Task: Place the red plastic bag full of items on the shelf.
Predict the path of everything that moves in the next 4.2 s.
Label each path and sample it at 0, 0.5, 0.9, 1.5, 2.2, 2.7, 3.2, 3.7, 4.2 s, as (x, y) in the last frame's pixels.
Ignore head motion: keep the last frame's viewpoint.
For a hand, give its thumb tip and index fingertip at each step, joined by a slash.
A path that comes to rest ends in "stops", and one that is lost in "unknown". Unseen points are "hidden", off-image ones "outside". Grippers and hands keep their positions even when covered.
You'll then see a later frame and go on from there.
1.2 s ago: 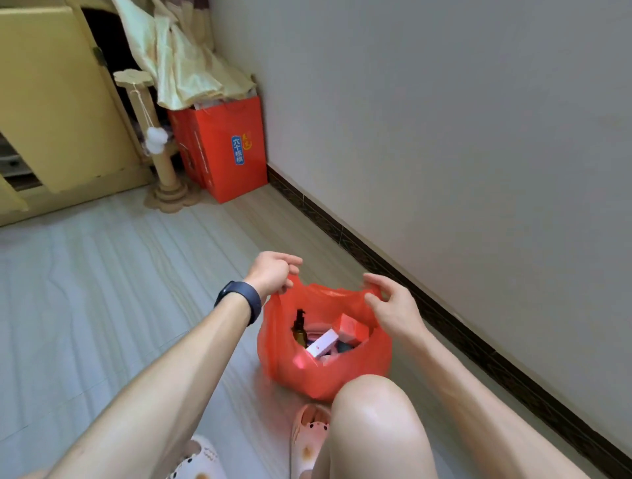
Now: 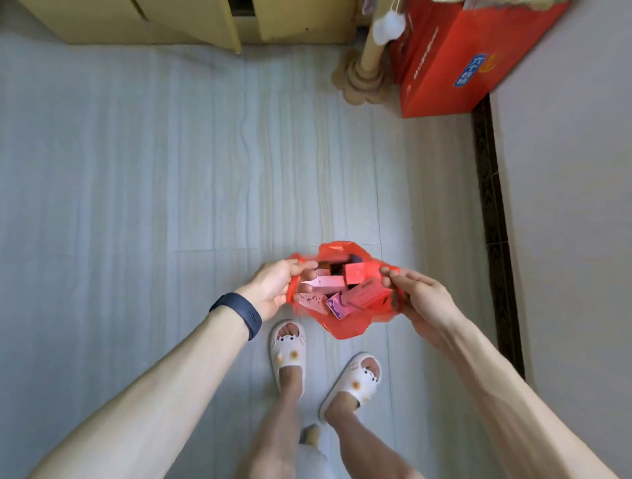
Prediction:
red plastic bag full of items: (343, 290) outside hidden hidden hidden hidden hidden hidden hidden
left hand: (299, 269)/(314, 267) outside unknown

